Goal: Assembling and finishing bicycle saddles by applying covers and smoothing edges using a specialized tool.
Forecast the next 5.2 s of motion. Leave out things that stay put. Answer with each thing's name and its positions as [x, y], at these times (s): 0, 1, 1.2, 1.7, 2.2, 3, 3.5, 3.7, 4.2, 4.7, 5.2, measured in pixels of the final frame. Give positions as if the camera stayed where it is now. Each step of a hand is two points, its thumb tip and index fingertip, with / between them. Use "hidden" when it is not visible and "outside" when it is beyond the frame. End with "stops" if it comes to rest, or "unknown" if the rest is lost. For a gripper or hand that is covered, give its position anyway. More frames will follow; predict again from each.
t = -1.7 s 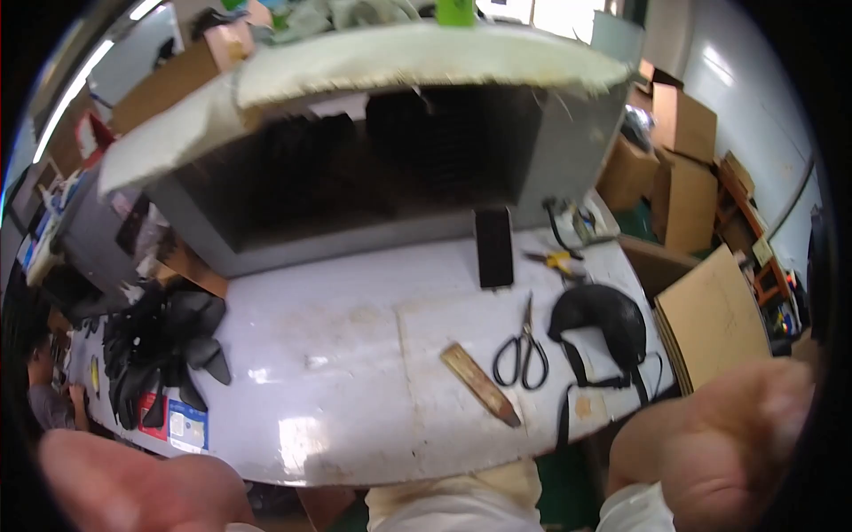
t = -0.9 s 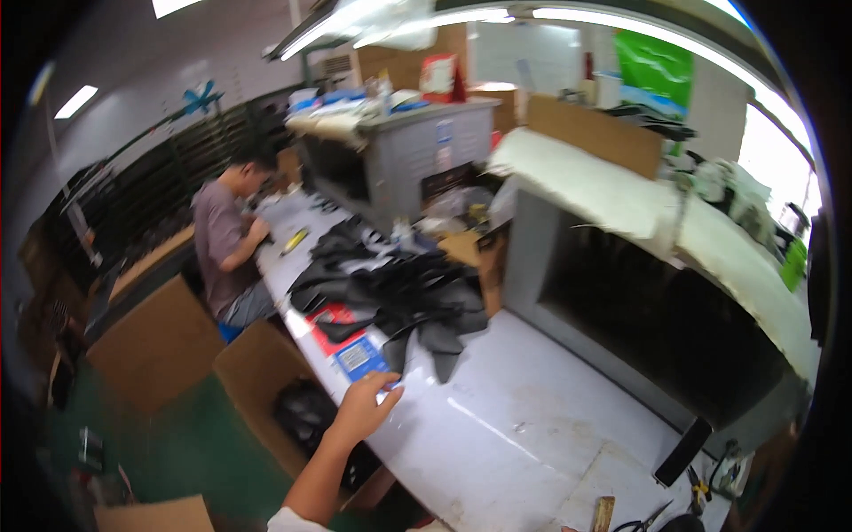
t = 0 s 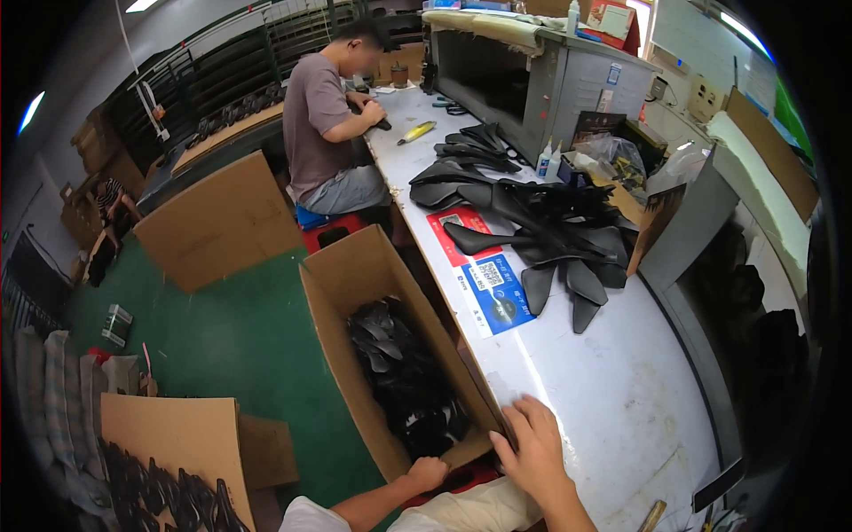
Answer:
bunch of black saddle covers: hidden [427, 422] [426, 420] [429, 435] [428, 428] [418, 437] [431, 434] [428, 435] [429, 439] [429, 432] [406, 392]
left hand: [446, 472]/[439, 473] [411, 395]/[396, 405] [411, 393]/[405, 404] [429, 405]/[420, 412] [432, 406]/[404, 407] [413, 414]/[401, 412] [424, 408]/[416, 407] [420, 408]/[413, 408] [417, 411]/[413, 413] [410, 407]/[409, 410] [396, 391]/[390, 389]
right hand: [500, 439]/[510, 411] [519, 443]/[537, 417] [502, 471]/[543, 414] [531, 428]/[529, 411] [540, 434]/[538, 415] [526, 438]/[536, 417] [516, 429]/[535, 426] [519, 438]/[536, 436] [529, 445]/[533, 434] [504, 432]/[522, 404] [473, 418]/[497, 369]

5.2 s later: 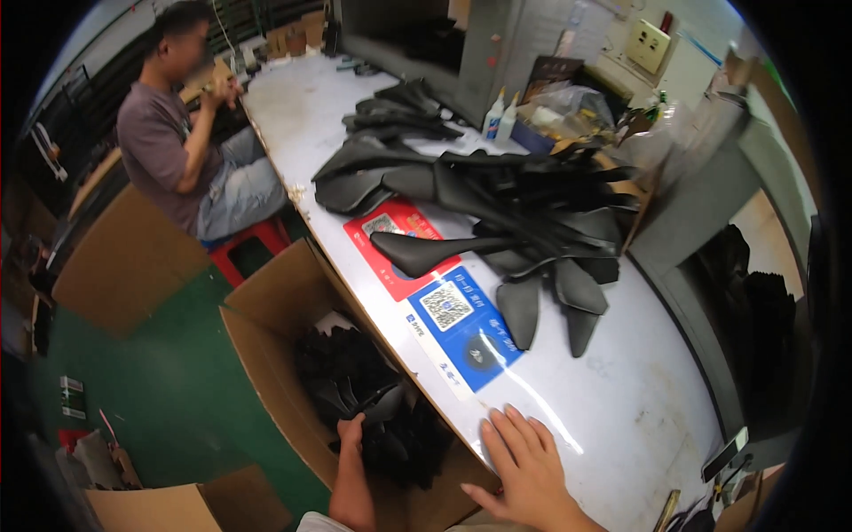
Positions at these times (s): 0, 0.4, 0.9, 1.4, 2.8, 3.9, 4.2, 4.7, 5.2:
bunch of black saddle covers: [373, 406] [348, 386] [342, 419] [219, 383] [466, 269] [466, 269] [466, 269] [466, 269] hidden
bunch of black saddle covers: hidden hidden hidden hidden [404, 443] [401, 451] [363, 429] [299, 318] [527, 274]
left hand: [362, 414]/[355, 411] [328, 406]/[330, 404] [323, 443]/[327, 447] [207, 487]/[211, 453] [391, 458]/[398, 466] [395, 462]/[412, 456] [357, 480]/[377, 462] outside/[406, 519] [518, 411]/[469, 361]
right hand: [471, 486]/[489, 426] [475, 474]/[494, 434] [418, 456]/[408, 460] [422, 460]/[418, 457] [464, 488]/[470, 471] [406, 478]/[419, 442] [390, 522]/[407, 479] outside [608, 428]/[658, 384]

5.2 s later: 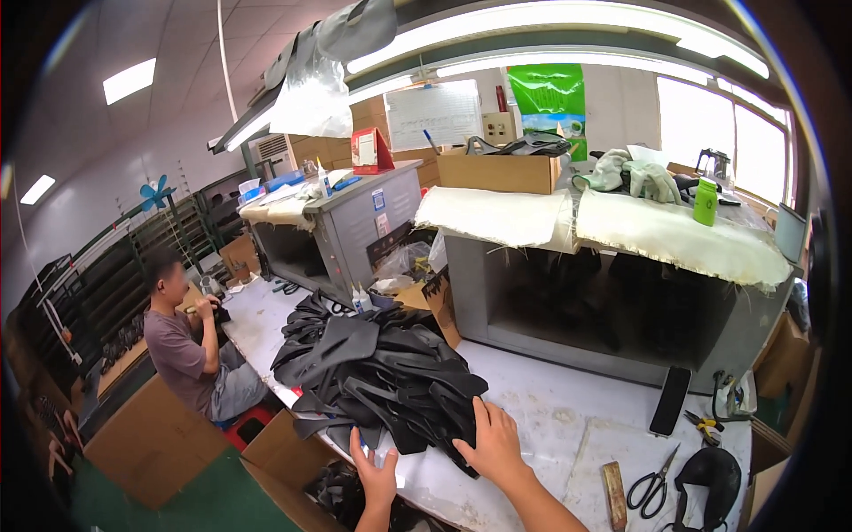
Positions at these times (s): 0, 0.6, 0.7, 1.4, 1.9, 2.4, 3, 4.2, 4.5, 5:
black slotted saddle cover: hidden [503, 415] [566, 447] [538, 513] [548, 496] [547, 496] [558, 494] [512, 417] [520, 440] [537, 439]
black-handled scissors: [652, 487] [652, 487] [652, 487] [652, 487] [652, 487] [657, 479] [676, 463] stops
left hand: [392, 451]/[353, 431] [416, 403]/[417, 378] [423, 395]/[424, 369] [514, 522]/[534, 507] [532, 497]/[547, 474] [530, 496]/[544, 475] [549, 492]/[559, 469] [522, 405]/[530, 401] [546, 431]/[556, 452] [554, 432]/[567, 448]
right hand: [457, 443]/[479, 402] [511, 448]/[521, 422] [557, 462]/[569, 440] outside/[625, 524] [650, 531]/[657, 516] [625, 517]/[636, 503] [562, 527]/[579, 505] [585, 336]/[583, 334] [580, 346]/[587, 333] [620, 346]/[621, 337]

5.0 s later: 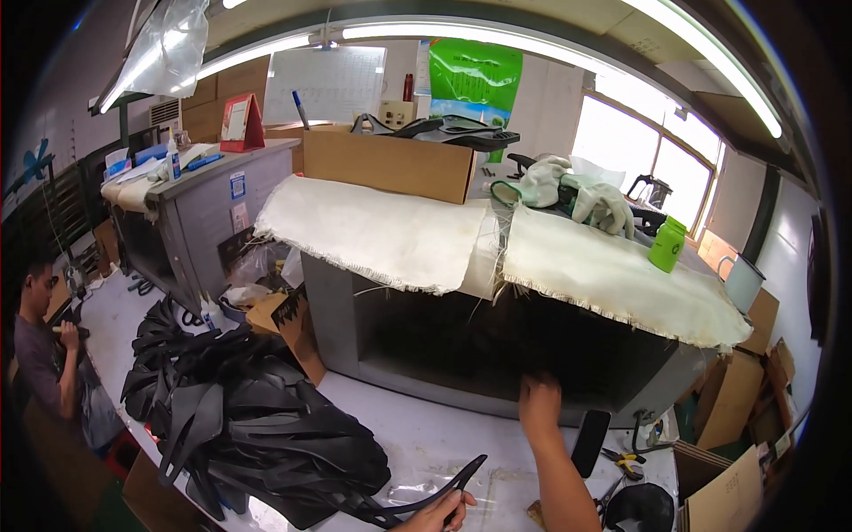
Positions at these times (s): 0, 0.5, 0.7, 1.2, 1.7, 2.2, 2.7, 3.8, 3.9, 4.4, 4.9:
black slotted saddle cover: [433, 497] [465, 486] [455, 485] [430, 492] outside outside outside outside outside outside outside
black bicycle saddle base: hidden hidden hidden [504, 388] outside outside outside outside outside outside outside
left hand: [452, 490]/[471, 505] [457, 493]/[474, 514] [449, 490]/[467, 513] [430, 490]/[447, 508] outside outside outside outside outside outside outside
right hand: [524, 384]/[526, 373] [437, 291]/[442, 274] [437, 277]/[441, 266] [587, 380]/[572, 374] outside outside outside outside outside outside outside

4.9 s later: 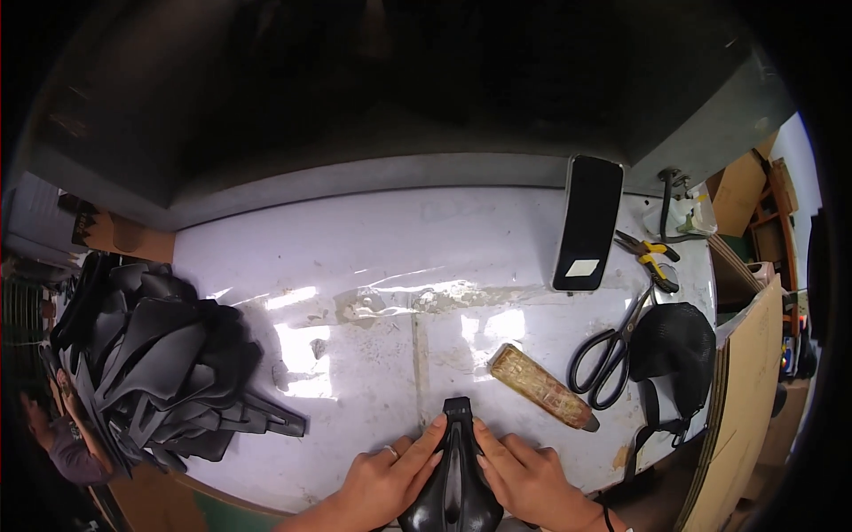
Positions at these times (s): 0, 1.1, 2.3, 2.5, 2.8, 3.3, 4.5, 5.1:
black slotted saddle cover: [457, 446] [457, 457] [477, 483] [472, 482] [472, 481] [468, 470] [454, 472] [453, 492]
black bicycle saddle base: [454, 485] [456, 481] [463, 501] [461, 499] [461, 499] [468, 478] [454, 477] [453, 492]
left hand: [436, 459]/[442, 418] [450, 477]/[448, 435] [458, 440]/[458, 385] [457, 441]/[456, 385] [458, 441]/[457, 386] [444, 519]/[467, 451] outside/[438, 499] [407, 515]/[417, 488]
right hand: [488, 464]/[481, 436] [460, 497]/[473, 450] outside outside/[493, 509] outside/[496, 505] outside/[494, 497] outside/[484, 493] outside/[495, 518]

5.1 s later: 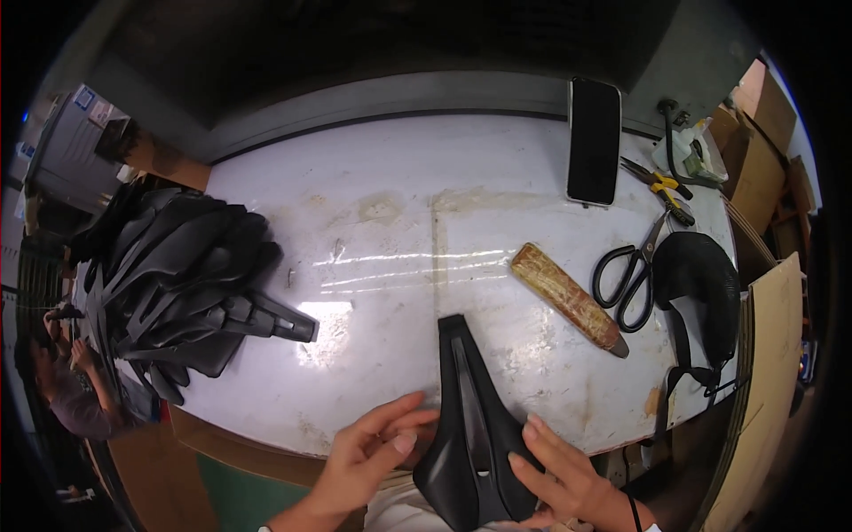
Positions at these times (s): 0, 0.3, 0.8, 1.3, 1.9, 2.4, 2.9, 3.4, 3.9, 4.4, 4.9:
black slotted saddle cover: [470, 428] [455, 467] [485, 499] [500, 509] [501, 506] [485, 505] [475, 485] [481, 506] [473, 514] [468, 502] [470, 499]
black bicycle saddle base: [470, 428] [455, 467] [485, 499] [500, 509] [501, 506] [485, 505] [475, 485] [481, 506] [473, 514] [468, 502] [470, 499]
tape-wrapped smoothing tool: [568, 298] [568, 298] [568, 298] [568, 298] [568, 298] [568, 298] [568, 298] [568, 298] [568, 298] [613, 336] hidden
left hand: [415, 445]/[430, 415] [434, 454]/[450, 445] [470, 515]/[483, 512] outside/[486, 528] outside/[482, 529] outside/[482, 526] [429, 462]/[440, 426] [490, 504]/[493, 423] [503, 496]/[492, 448] [509, 473]/[513, 450] [504, 472]/[510, 455]
right hand: [510, 518]/[517, 460] outside/[505, 514] [535, 471]/[502, 464] [523, 486]/[496, 484] [506, 519]/[489, 512] outside [530, 491]/[526, 464] [522, 470]/[523, 420] [503, 475]/[506, 458] [603, 353]/[607, 325] outside

